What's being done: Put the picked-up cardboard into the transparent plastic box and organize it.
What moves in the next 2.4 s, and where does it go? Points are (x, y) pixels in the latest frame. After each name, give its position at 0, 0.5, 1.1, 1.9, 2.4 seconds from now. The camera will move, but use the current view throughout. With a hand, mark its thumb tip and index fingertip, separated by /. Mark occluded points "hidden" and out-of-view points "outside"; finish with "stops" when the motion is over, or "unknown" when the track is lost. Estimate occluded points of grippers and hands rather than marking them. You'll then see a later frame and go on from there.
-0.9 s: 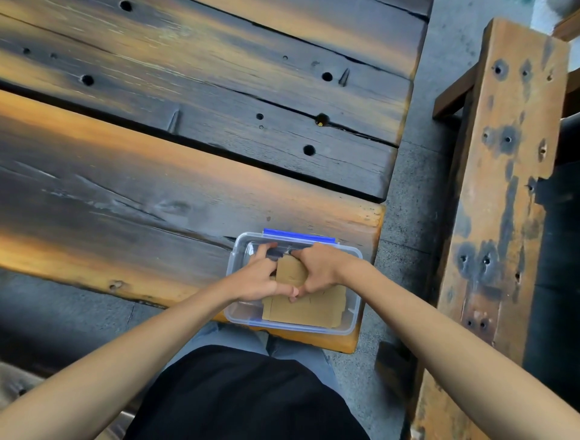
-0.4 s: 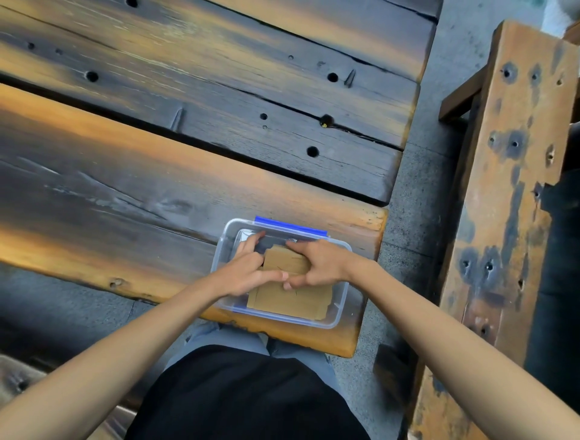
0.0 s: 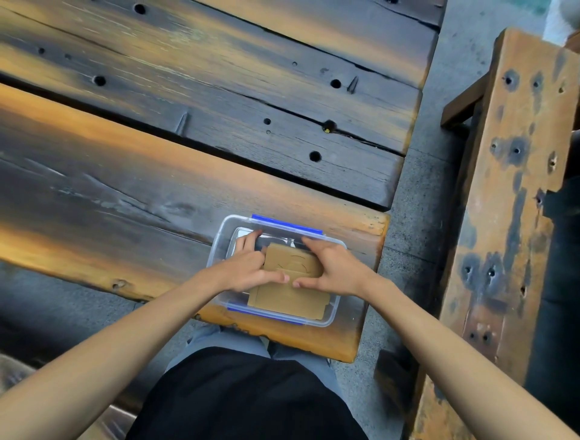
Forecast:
left hand: (291, 278)/(268, 277) (288, 280)/(262, 276) (290, 273)/(276, 263) (290, 283)/(264, 274) (290, 282)/(263, 274)
right hand: (292, 284)/(303, 236) (283, 289)/(287, 252) (291, 293)/(285, 247) (282, 287)/(281, 253) (281, 290)/(279, 246)

